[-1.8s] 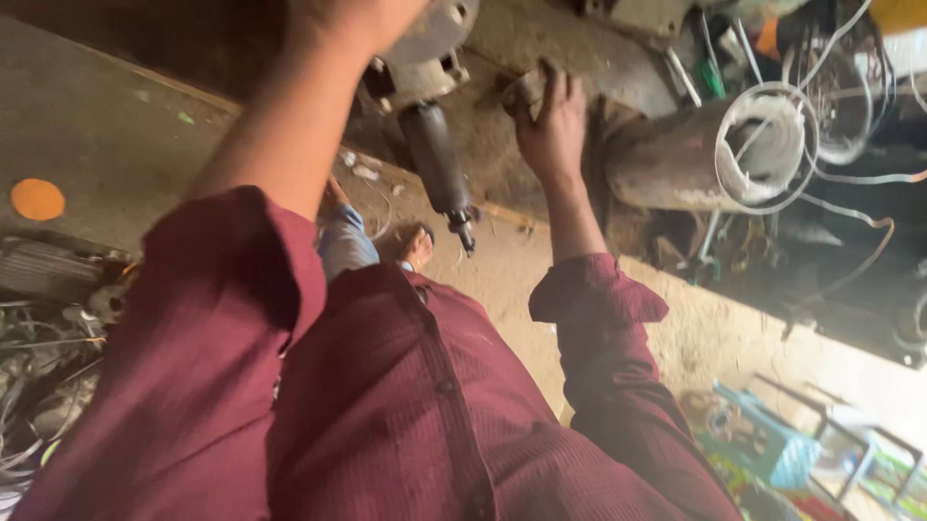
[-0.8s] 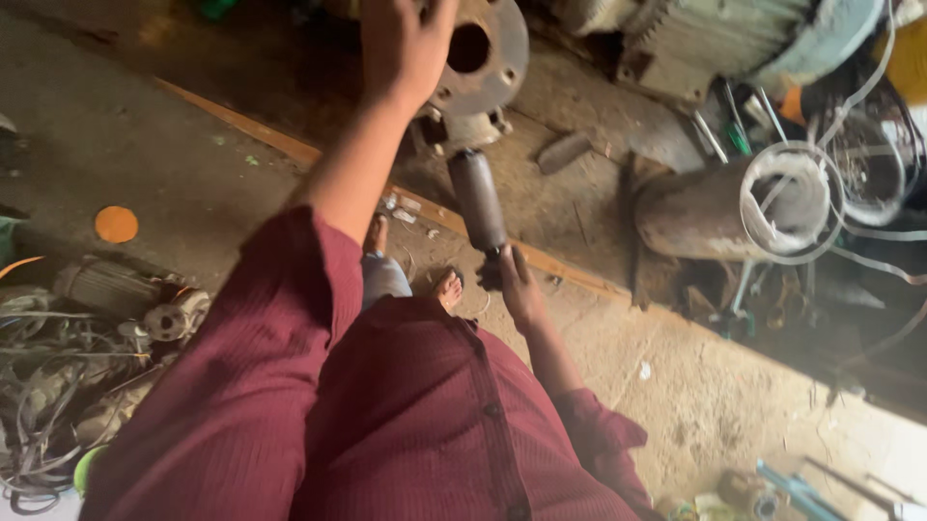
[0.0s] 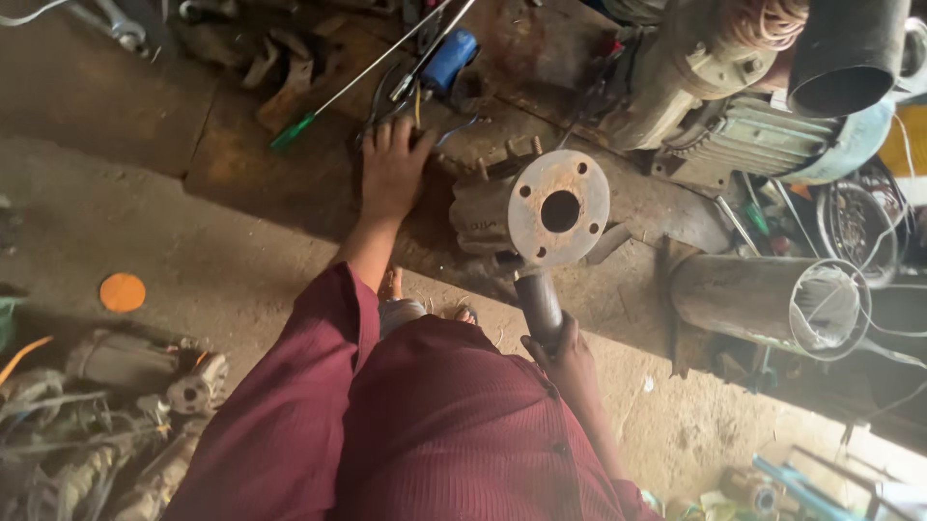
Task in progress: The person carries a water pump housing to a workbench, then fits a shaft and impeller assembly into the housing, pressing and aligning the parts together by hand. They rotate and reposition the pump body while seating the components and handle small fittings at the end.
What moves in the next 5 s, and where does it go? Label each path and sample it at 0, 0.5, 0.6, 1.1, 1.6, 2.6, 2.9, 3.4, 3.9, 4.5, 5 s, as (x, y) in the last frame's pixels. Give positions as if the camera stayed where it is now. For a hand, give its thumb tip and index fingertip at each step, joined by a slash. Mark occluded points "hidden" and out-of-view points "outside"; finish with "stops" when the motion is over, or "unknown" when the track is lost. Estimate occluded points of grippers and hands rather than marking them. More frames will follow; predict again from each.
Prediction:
metal pump housing with rotor shaft: (524, 232) (525, 247) (520, 248) (519, 258) (494, 213) (506, 194) (502, 189) (498, 188) (501, 185) (504, 193) (504, 196)
left hand: (426, 153)/(435, 123) (434, 116)/(428, 76) (446, 116)/(443, 81) (606, 242)/(583, 194) (531, 143)/(508, 126) (519, 106)/(495, 84) (522, 99)/(495, 78) (527, 90)/(499, 74) (536, 88)/(506, 68) (538, 100)/(512, 82) (550, 109)/(524, 91)
right hand: (526, 340)/(564, 312) (520, 341)/(565, 323) (517, 342)/(564, 324) (510, 335)/(547, 307) (509, 330)/(539, 292) (557, 313)/(586, 257) (558, 307)/(592, 247) (638, 262)/(597, 261) (587, 280)/(582, 268) (611, 312)/(622, 278) (579, 305)/(554, 307)

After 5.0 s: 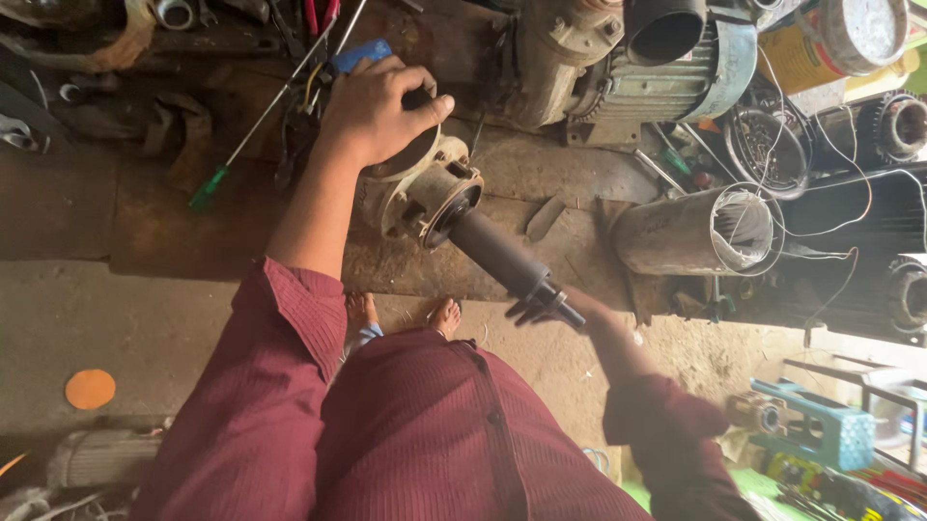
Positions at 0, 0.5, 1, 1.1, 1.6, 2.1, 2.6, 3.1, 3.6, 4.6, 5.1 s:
metal pump housing with rotor shaft: (432, 195) (427, 204) (425, 204) (424, 202) (415, 204) (448, 223) (453, 229) (454, 212) (452, 209) (439, 204) (439, 204)
left hand: (449, 106)/(424, 95) (436, 119)/(422, 108) (427, 121)/(414, 109) (423, 123)/(410, 111) (428, 115)/(408, 107) (430, 148)/(409, 149) (366, 160)/(365, 171) (495, 172)/(518, 121) (500, 187)/(479, 115) outside unknown
right hand: (533, 280)/(513, 288) (570, 328)/(568, 301) (573, 323)/(547, 320) (603, 325)/(551, 327) (559, 324)/(539, 338) (621, 348)/(600, 361) (542, 242)/(572, 269) (540, 169)/(547, 174) (597, 281)/(571, 284) (528, 307)/(516, 305) (524, 384)/(524, 372)

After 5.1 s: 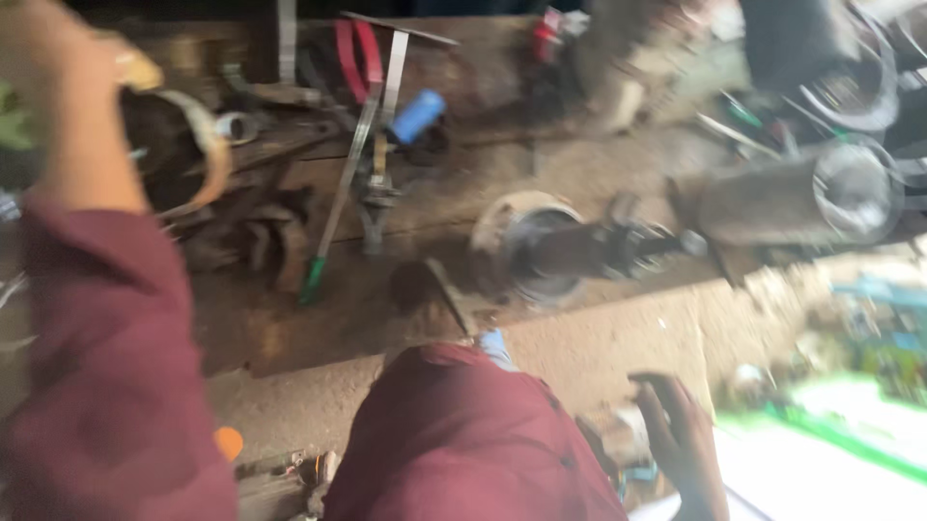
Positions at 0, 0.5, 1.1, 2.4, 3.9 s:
small amber oil bottle: hidden (267, 106) (665, 279) (704, 201) (639, 259)
right hand: (647, 390)/(640, 375) (646, 422)/(663, 390) (653, 317)/(678, 245) (719, 233)/(724, 185) (642, 287)/(676, 244)

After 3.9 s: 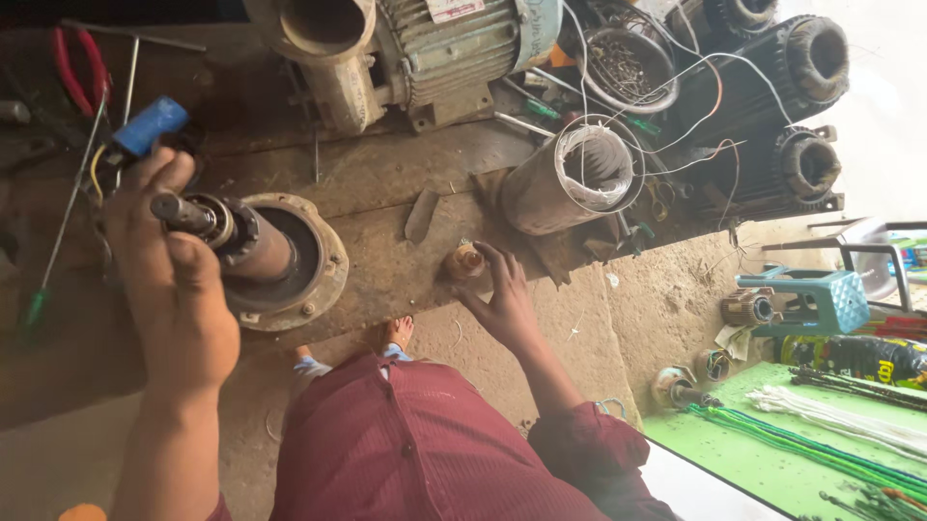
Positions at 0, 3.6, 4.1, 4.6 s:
small amber oil bottle: (463, 263) (487, 231) stops
right hand: (457, 291)/(482, 242) outside outside outside

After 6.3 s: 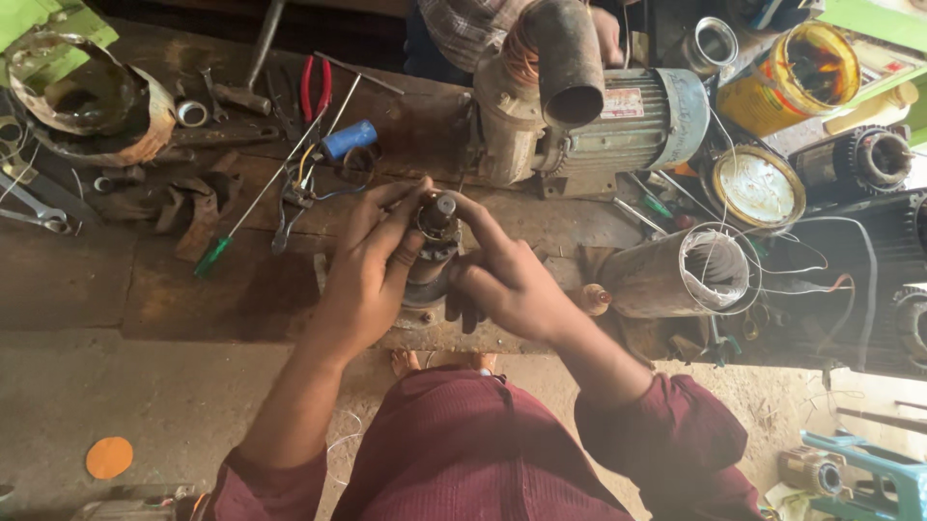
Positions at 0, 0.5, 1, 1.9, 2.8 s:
left hand: (423, 237)/(426, 188) (432, 240)/(415, 199) (443, 243)/(411, 215) (449, 246)/(403, 223) (454, 245)/(413, 170)
right hand: (461, 269)/(446, 190) (512, 252)/(492, 178) (487, 242)/(464, 177) (512, 261)/(492, 173) (463, 273)/(463, 181)

